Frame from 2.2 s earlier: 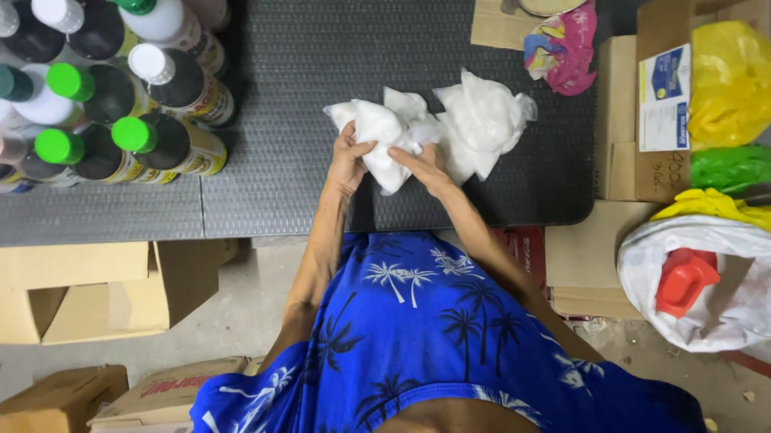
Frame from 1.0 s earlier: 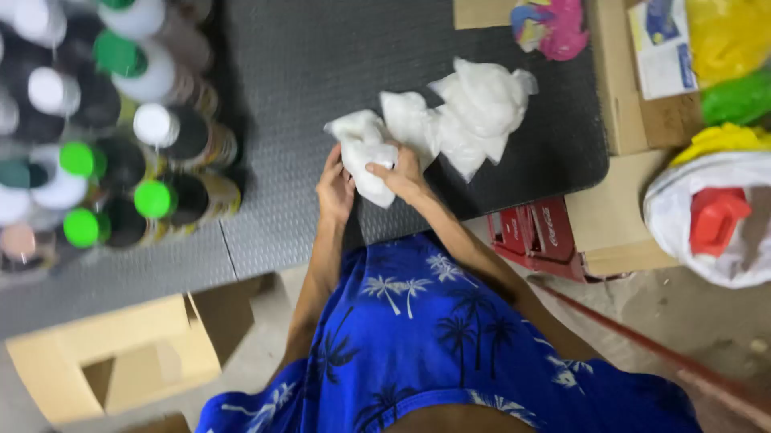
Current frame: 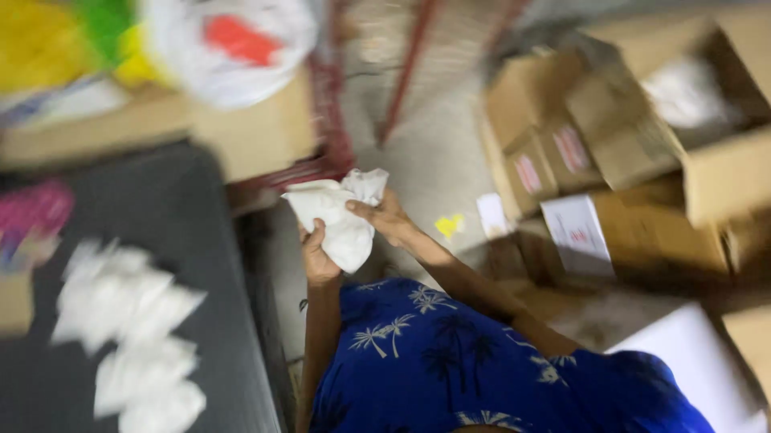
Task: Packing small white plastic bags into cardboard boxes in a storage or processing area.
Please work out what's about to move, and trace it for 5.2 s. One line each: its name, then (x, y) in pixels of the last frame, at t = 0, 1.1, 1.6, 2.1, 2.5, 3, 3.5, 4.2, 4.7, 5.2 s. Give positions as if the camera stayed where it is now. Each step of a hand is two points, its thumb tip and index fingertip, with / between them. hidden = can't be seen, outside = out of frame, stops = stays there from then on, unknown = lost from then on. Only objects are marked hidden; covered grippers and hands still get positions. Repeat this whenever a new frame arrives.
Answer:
knotted bunch of small white plastic bags: (337, 219) (599, 105) (713, 82) (666, 136) (677, 141) (627, 171) (667, 149) (667, 149) hidden hidden
left hand: (318, 221)/(313, 201) (599, 88)/(603, 90) (718, 57)/(712, 73) (664, 126)/(663, 141) (690, 128)/(682, 137) (644, 153)/(639, 157) (673, 87)/(672, 100) (667, 14)/outside (437, 90)/(410, 88) (322, 178)/(303, 187)
right hand: (347, 206)/(348, 190) (626, 99)/(632, 100) (744, 79)/(737, 84) (696, 133)/(694, 135) (698, 133)/(705, 141) (630, 179)/(644, 181) outside (671, 1)/outside (469, 28)/(442, 37) (326, 137)/(315, 145)

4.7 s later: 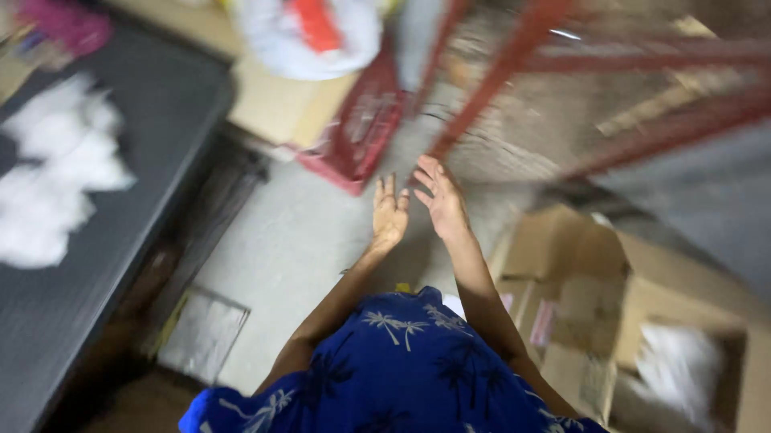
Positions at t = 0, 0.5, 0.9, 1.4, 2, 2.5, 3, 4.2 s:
knotted bunch of small white plastic bags: (48, 202) (48, 202) (48, 202) (48, 202) (44, 198) (15, 207) (29, 230) (64, 213)
left hand: (404, 193)/(389, 174) (249, 184)/(235, 179) (158, 217)/(151, 215) (36, 226)/(39, 222) (22, 227)/(33, 221) (18, 227)/outside (46, 253)/(28, 254) (37, 216)/(28, 211)
right hand: (444, 169)/(428, 158) (265, 158)/(257, 157) (176, 195)/(170, 196) (66, 202)/(65, 198) (28, 189)/(41, 174) (10, 220)/(18, 209) (10, 238)/outside (63, 214)/(61, 201)

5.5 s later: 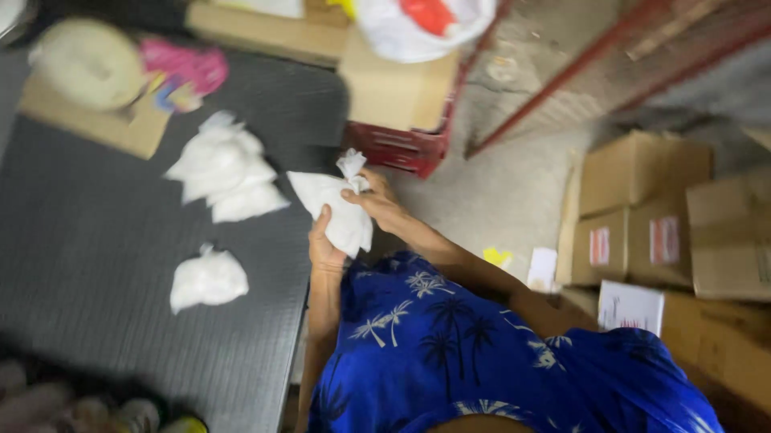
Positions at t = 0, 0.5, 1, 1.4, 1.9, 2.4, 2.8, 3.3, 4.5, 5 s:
knotted bunch of small white plastic bags: (337, 207) (533, 199) (689, 179) outside outside (765, 242) outside outside outside hidden
left hand: (326, 209)/(336, 194) (508, 189)/(519, 189) (653, 161)/(658, 181) outside outside (741, 236)/(734, 237) (752, 235)/(757, 225) (757, 224)/outside (730, 127)/(722, 95) (576, 178)/(560, 152)
right hand: (341, 195)/(343, 174) (522, 189)/(531, 170) (683, 185)/(686, 183) outside outside (760, 251)/(760, 261) outside outside (728, 132)/(753, 99) (582, 183)/(583, 145)

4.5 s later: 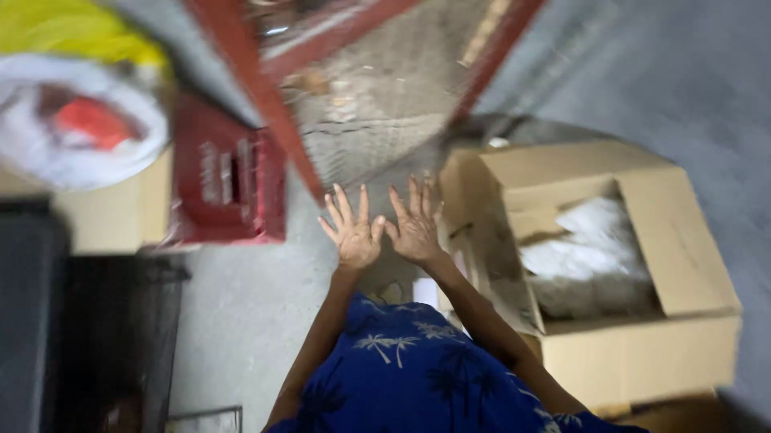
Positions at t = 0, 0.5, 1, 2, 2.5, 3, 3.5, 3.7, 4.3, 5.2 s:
left hand: (383, 218)/(362, 188) (212, 330)/(165, 317) outside outside outside outside outside outside outside outside
right hand: (384, 223)/(392, 186) (221, 332)/(193, 300) outside outside outside outside outside outside outside outside

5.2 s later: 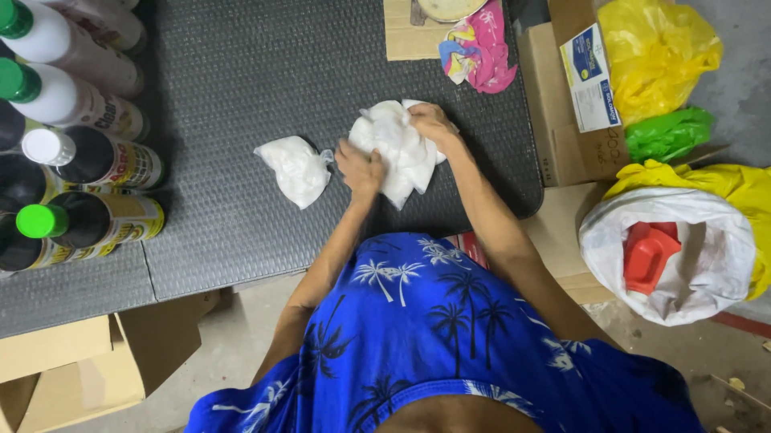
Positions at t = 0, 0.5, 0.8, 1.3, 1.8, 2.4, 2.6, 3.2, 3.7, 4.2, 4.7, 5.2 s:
knotted bunch of small white plastic bags: (392, 142) (394, 136) (354, 163) (333, 168) (333, 176) (368, 202) (423, 247) outside outside outside outside outside
left hand: (378, 152)/(344, 139) (368, 143)/(359, 135) (340, 157)/(341, 153) (337, 177)/(331, 168) (304, 170)/(301, 156) (345, 185)/(374, 183) (404, 217)/(423, 219) outside/(509, 432) outside outside outside outside
right hand: (405, 116)/(406, 115) (404, 106)/(405, 110) (362, 146)/(361, 150) (338, 190)/(344, 163) (341, 162)/(342, 150) (394, 194)/(394, 187) (452, 250)/(458, 239) outside/(495, 432) outside outside outside outside

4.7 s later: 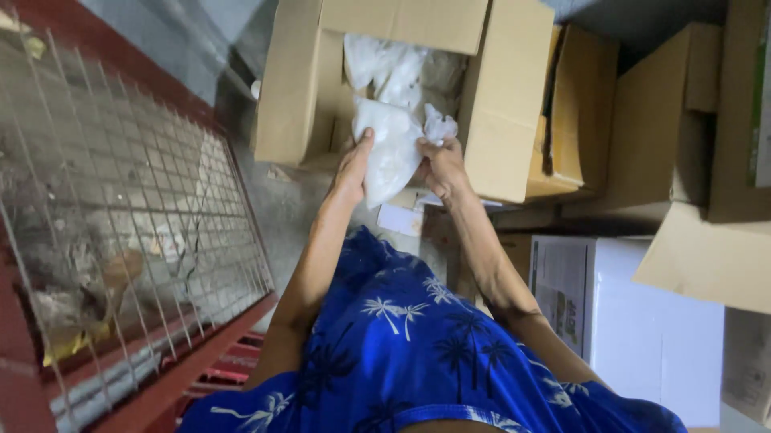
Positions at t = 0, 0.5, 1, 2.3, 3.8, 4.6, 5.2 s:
knotted bunch of small white plastic bags: (390, 147) (365, 100) (361, 103) (340, 99) hidden hidden hidden
left hand: (370, 131)/(376, 129) (357, 90)/(355, 89) (362, 98)/(341, 82) (320, 141)/(330, 145) outside outside outside
right hand: (419, 137)/(415, 132) (383, 97)/(386, 88) (377, 107)/(385, 93) (343, 139)/(332, 113) outside outside outside

